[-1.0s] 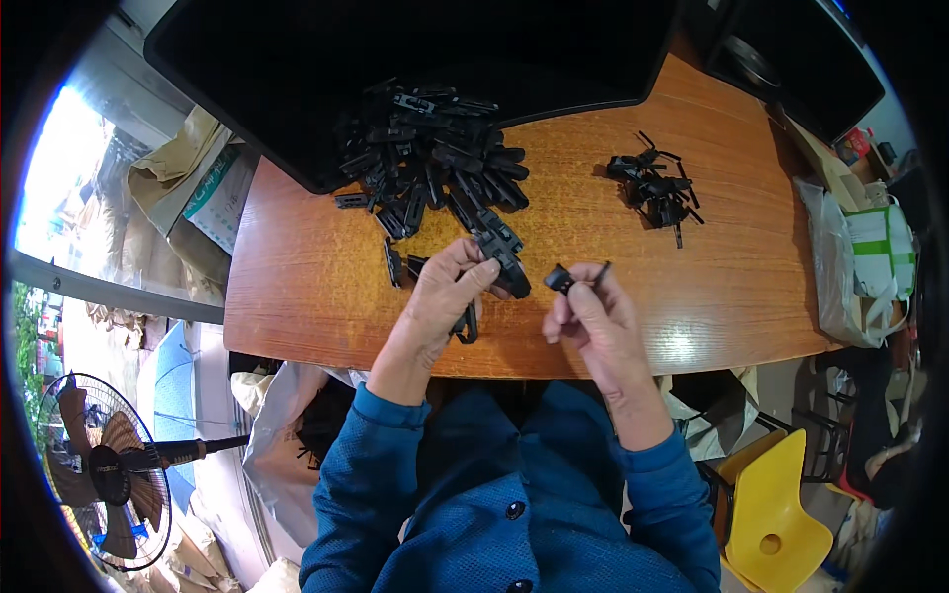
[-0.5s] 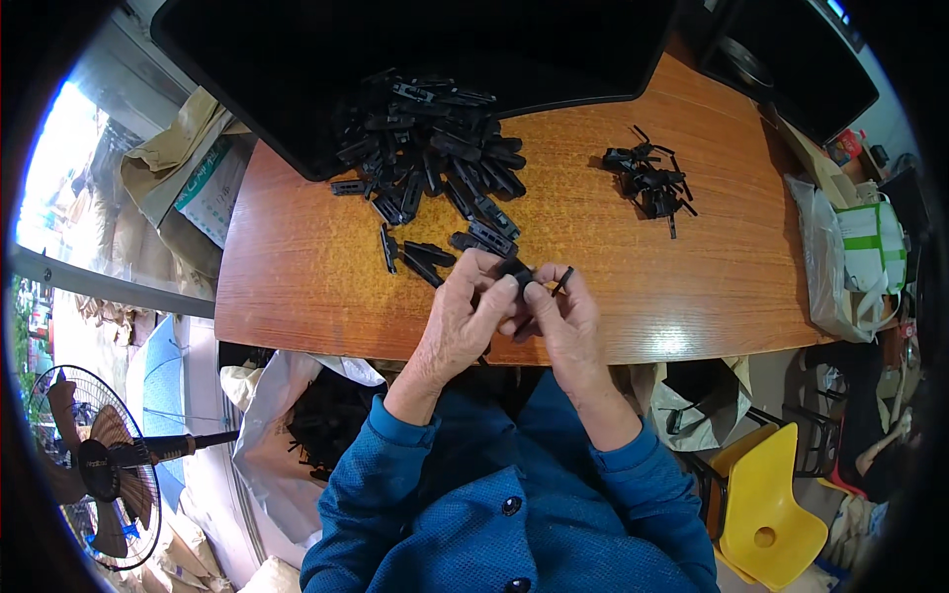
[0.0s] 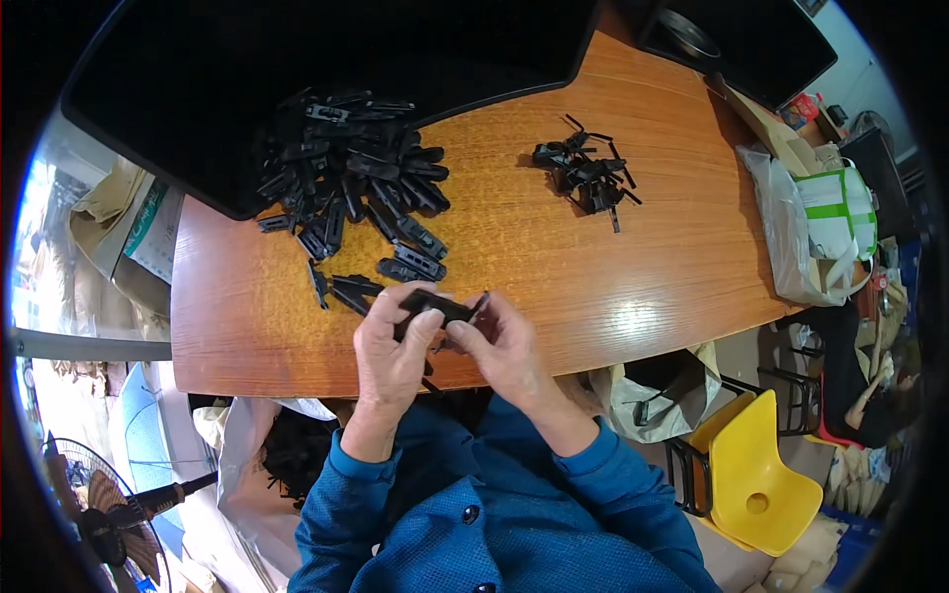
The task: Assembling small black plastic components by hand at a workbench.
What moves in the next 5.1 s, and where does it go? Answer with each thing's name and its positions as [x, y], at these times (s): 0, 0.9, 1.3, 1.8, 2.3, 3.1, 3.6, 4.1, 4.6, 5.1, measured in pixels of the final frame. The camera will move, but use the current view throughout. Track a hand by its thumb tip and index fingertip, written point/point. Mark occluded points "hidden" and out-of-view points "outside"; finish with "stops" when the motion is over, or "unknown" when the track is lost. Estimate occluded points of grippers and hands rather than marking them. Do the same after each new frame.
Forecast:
long black plastic housing: [350, 299] [349, 298] [364, 316] [407, 347] [419, 328] [386, 317] [341, 284] [381, 367] hidden hidden
black plastic clip with rods: hidden [604, 198] [530, 205] [400, 355] [434, 337] [404, 329] [348, 334] [381, 394] hidden hidden
long black plastic housing: [357, 285] [357, 285] [357, 285] [357, 285] [357, 285] [357, 285] [364, 266] [398, 322] [418, 348] [429, 335]
black plastic clip with rods: hidden hidden hidden hidden hidden hidden [612, 197] [435, 341] [423, 371] [447, 350]
left hand: [435, 313]/[429, 292] [368, 303]/[341, 285] [374, 331]/[364, 301] [406, 344]/[413, 319] [432, 332]/[426, 310] [384, 296]/[386, 297] [362, 279]/[350, 277] [394, 329]/[389, 323] [426, 357]/[415, 347] [444, 342]/[433, 321]
right hand: [449, 330]/[458, 308] [600, 198]/[609, 189] [530, 216]/[534, 206] [446, 347]/[435, 337] [452, 340]/[451, 330] [555, 260]/[566, 233] [614, 208]/[619, 190] [456, 338]/[437, 313] [442, 356]/[447, 342] [457, 355]/[468, 326]

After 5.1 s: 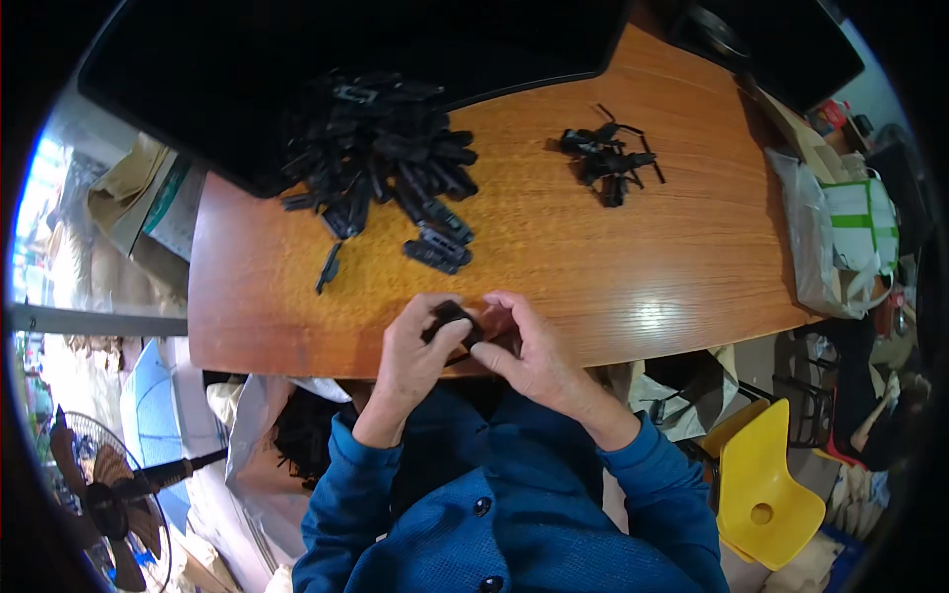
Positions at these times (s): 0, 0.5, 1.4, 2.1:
long black plastic housing: [451, 317] [444, 310] [258, 315] [258, 315]
black plastic clip with rods: [469, 334] [465, 326] [244, 321] [244, 321]
long black plastic housing: [328, 267] [328, 267] [351, 251] [446, 290]
black plastic clip with rods: hidden hidden [613, 170] [548, 242]
left hand: [466, 326]/[456, 304] [439, 307]/[432, 295] [352, 271]/[342, 270] [447, 294]/[438, 287]
right hand: [478, 339]/[491, 312] [489, 339]/[494, 308] [617, 178]/[609, 163] [562, 247]/[541, 231]

